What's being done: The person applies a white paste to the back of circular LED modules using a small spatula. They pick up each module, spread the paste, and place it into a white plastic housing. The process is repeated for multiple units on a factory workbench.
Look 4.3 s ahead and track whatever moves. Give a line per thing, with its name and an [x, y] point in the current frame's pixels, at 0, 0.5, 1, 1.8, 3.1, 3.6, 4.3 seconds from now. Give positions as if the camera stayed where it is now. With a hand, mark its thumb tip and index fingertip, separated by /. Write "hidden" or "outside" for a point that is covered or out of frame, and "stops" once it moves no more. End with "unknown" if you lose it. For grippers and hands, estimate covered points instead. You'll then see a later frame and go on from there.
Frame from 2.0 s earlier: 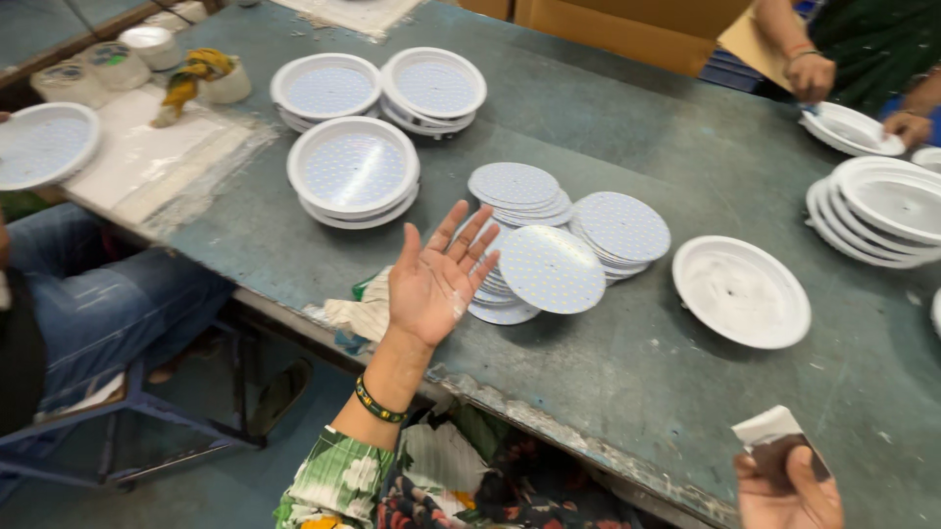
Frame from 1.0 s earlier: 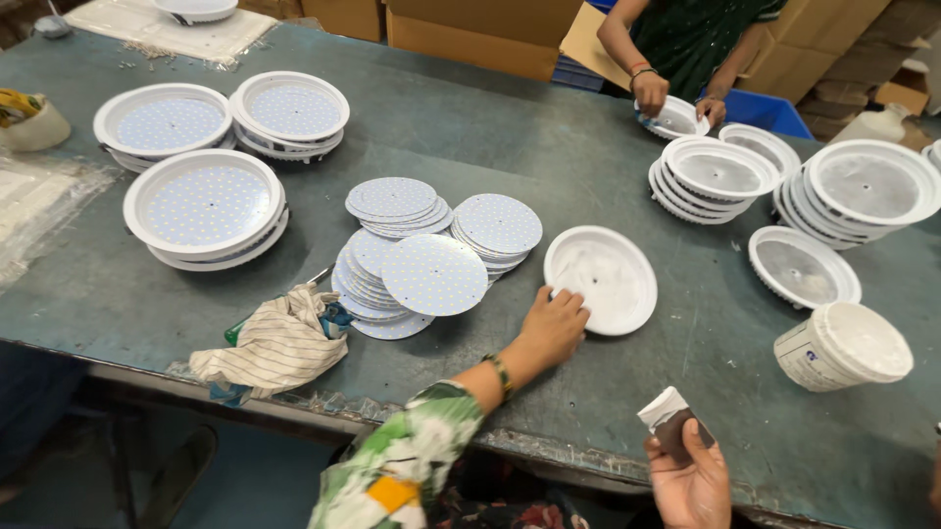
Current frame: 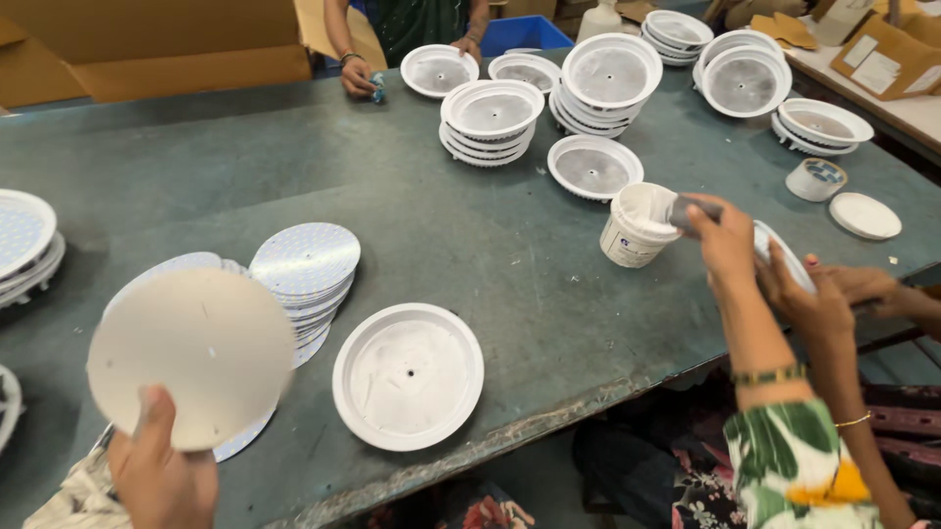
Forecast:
small dark-handled spatula: [685, 212] [651, 208] [668, 193] [395, 363] [418, 363] [388, 381] [355, 436]
circular LED module: [191, 357] [198, 451] [289, 421] [387, 417] [296, 478] [282, 495] [295, 489]
left hand: [160, 390]/[169, 372] [186, 436]/[194, 416] [245, 438]/[248, 414] [367, 397]/[401, 373] [327, 439]/[349, 380] [335, 443]/[346, 382] [311, 425]/[346, 377]
right hand: [689, 210]/[683, 198] [640, 201]/[647, 191] [669, 189]/[664, 187] [423, 389]/[392, 370] [420, 362]/[416, 346] [379, 384]/[377, 365] [360, 441]/[345, 423]

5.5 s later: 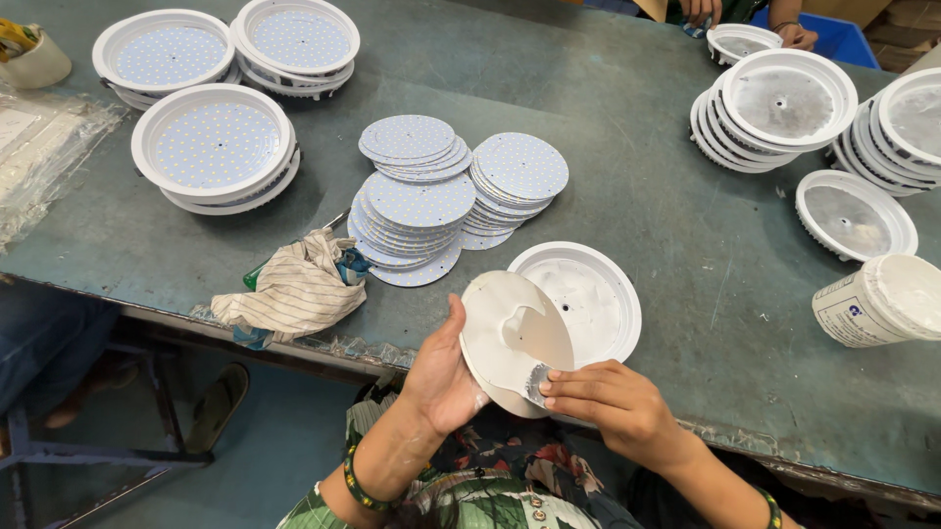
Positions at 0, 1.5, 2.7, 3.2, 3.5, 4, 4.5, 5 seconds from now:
small dark-handled spatula: [541, 384] [542, 304] [517, 364] [512, 283] [499, 356] [503, 323] [555, 335] [529, 346]
circular LED module: [516, 344] [503, 340] [494, 306] [502, 316] [494, 312] [482, 310] [490, 306] [505, 301]
left hand: [452, 296]/[516, 296] [451, 310]/[494, 297] [454, 296]/[468, 258] [461, 295]/[484, 261] [451, 292]/[476, 258] [443, 299]/[463, 262] [439, 290]/[466, 256] [460, 286]/[476, 252]
right hand: [575, 403]/[552, 397] [570, 326]/[558, 309] [538, 384]/[528, 365] [535, 292]/[524, 275] [535, 365]/[517, 350] [531, 342]/[518, 325] [571, 349]/[561, 336] [550, 359]/[539, 342]

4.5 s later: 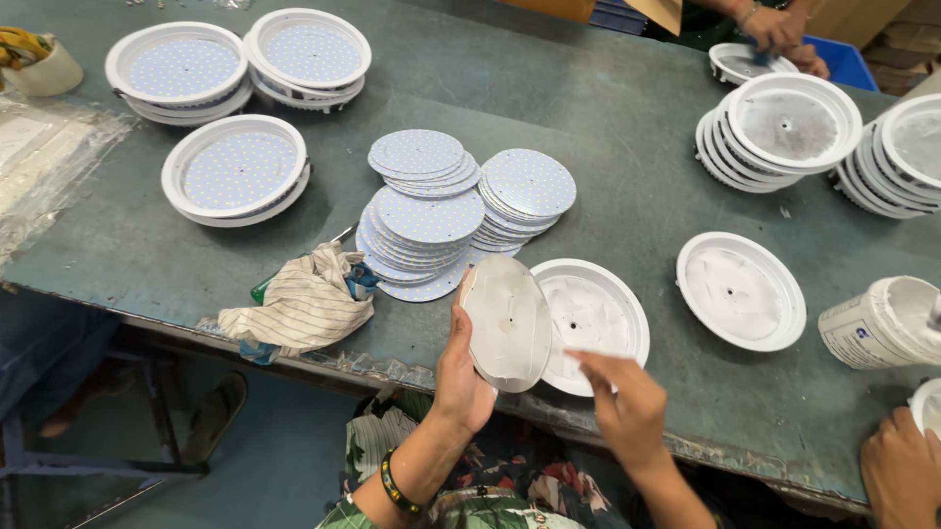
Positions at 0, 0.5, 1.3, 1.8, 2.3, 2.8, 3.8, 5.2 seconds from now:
small dark-handled spatula: [568, 353] [541, 363] [646, 363] [732, 406] [709, 367] [595, 280] [809, 393] [919, 306]
round white plastic housing: [579, 326] [579, 326] [579, 326] [580, 323] [532, 337] [205, 151] stops
circular LED module: [506, 323] [519, 319] [541, 281] [582, 325] [531, 341] [207, 154] stops
left hand: [454, 307]/[480, 273] [475, 303]/[490, 268] [534, 281]/[537, 240] [606, 396]/[609, 348] [494, 389]/[507, 380] [233, 197]/[240, 187] [426, 200]/[422, 161] [450, 338]/[455, 317]
right hand: [583, 367]/[573, 354] [562, 376]/[552, 359] [655, 371]/[654, 356] [735, 411]/[743, 401] [719, 368]/[706, 359] [639, 365]/[626, 304] [823, 424]/[817, 392] [917, 305]/[929, 302]

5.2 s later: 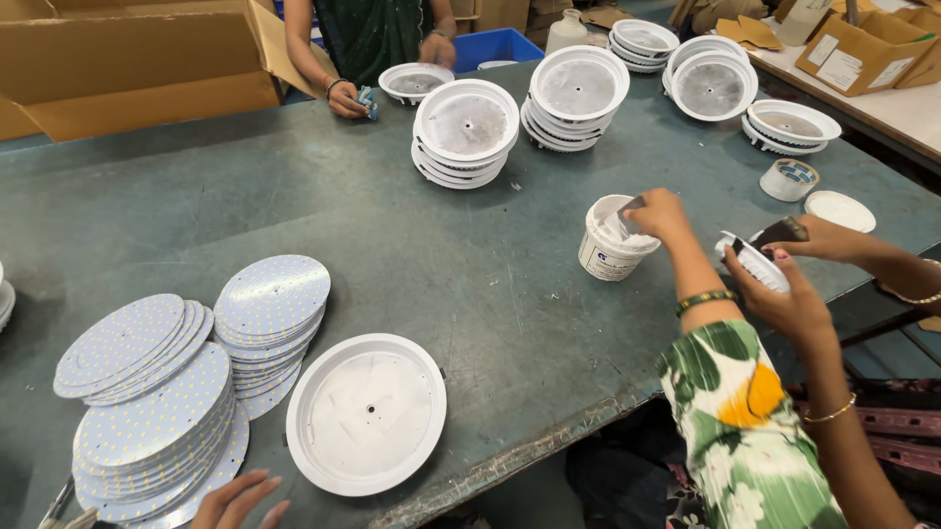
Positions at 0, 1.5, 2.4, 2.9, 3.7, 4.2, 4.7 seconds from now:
small dark-handled spatula: [631, 213] [630, 186] [613, 188] [371, 357] [344, 427] [365, 424] [355, 419]
circular LED module: [119, 342] [110, 345] [257, 409] [355, 451] [314, 492] [310, 506] [307, 511]
left hand: [288, 498]/[278, 475] [196, 337]/[160, 313] unknown
right hand: [629, 214]/[634, 206] [645, 180]/[653, 176] [631, 187]/[626, 184] [384, 346]/[371, 337] [371, 445]/[344, 433] [374, 430]/[359, 414] [349, 419]/[348, 397]

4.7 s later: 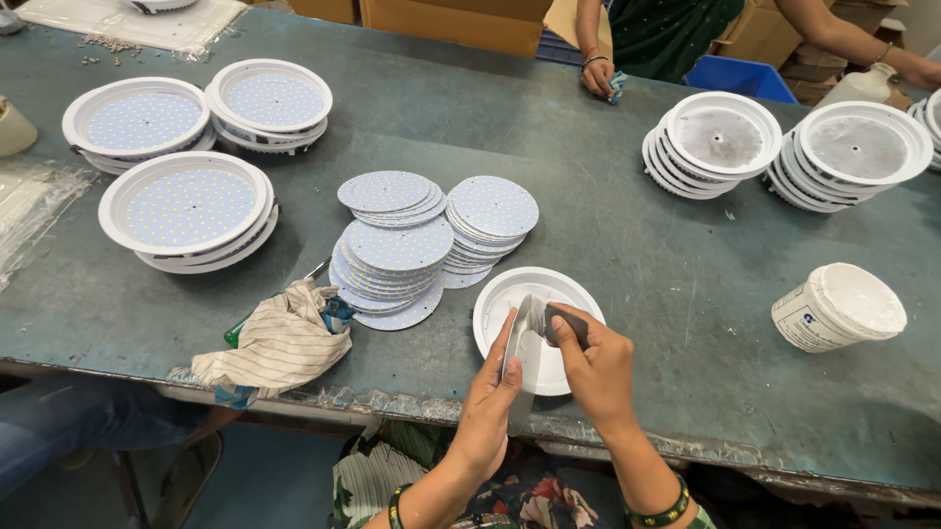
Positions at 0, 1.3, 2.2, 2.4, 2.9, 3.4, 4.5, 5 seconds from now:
small dark-handled spatula: [556, 323] [512, 404] [539, 356] [540, 367] [541, 378] [502, 336] [512, 397] [534, 355]
circular LED module: [523, 360] [512, 372] [514, 374] [509, 367] [491, 345] [501, 358] [500, 335] [498, 343]
left hand: [517, 357]/[515, 312] [451, 328]/[496, 308] [455, 337]/[495, 320] [449, 334]/[485, 316] [434, 321]/[475, 310] [456, 331]/[479, 304] [453, 313]/[472, 286] [444, 319]/[475, 296]
right hand: [554, 319]/[554, 304] [546, 424]/[527, 412] [573, 372]/[552, 355] [571, 386]/[549, 369] [563, 393]/[551, 369] [527, 352]/[512, 333] [550, 406]/[536, 387] [562, 372]/[540, 357]

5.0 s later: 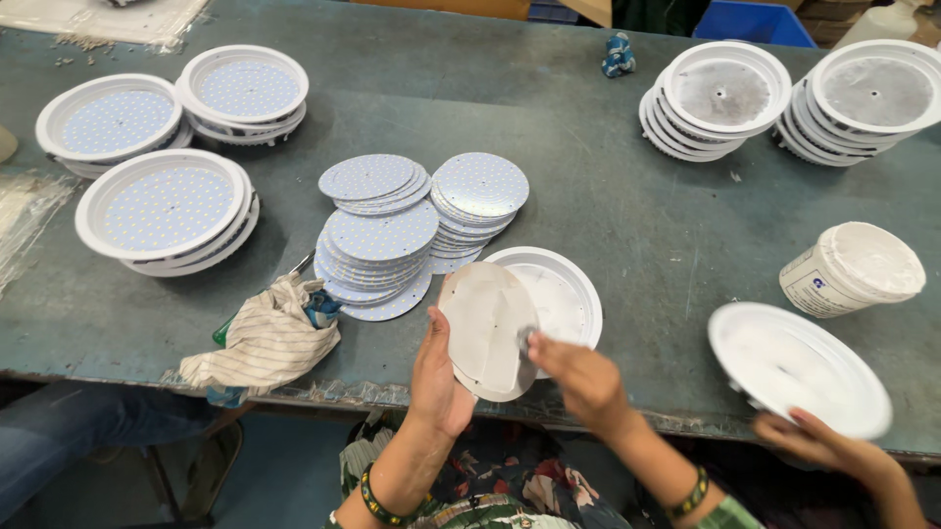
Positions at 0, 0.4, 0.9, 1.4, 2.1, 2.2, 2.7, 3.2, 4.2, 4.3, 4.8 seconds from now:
small dark-handled spatula: [528, 341] [559, 303] [556, 324] [533, 358] [679, 368] [665, 362] [645, 350] [653, 341] [659, 350] [657, 352] [645, 352]
round white plastic housing: [537, 309] [537, 309] [537, 309] [537, 309] [537, 309] [537, 309] [538, 306] [512, 329] [141, 180] [152, 172] [132, 181]
circular LED module: [490, 331] [544, 340] [556, 310] [524, 284] [574, 310] [574, 312] [563, 306] [504, 338] [139, 183] [153, 175] [129, 183]
left hand: [432, 309]/[466, 282] [460, 318]/[495, 301] [463, 297]/[491, 271] [464, 283]/[476, 251] [553, 362]/[579, 330] [552, 365]/[576, 332] [548, 386]/[565, 340] [501, 388]/[517, 375] [182, 220]/[193, 210] [184, 213]/[193, 212] [367, 241]/[354, 202]
right hand: [557, 357]/[533, 344] [587, 324]/[569, 312] [582, 344]/[567, 327] [555, 374]/[544, 354] [697, 368]/[686, 355] [687, 366]/[677, 355] [670, 356]/[668, 352] [673, 343]/[672, 338] [681, 355]/[680, 347] [681, 356]/[681, 349] [666, 354]/[663, 345]

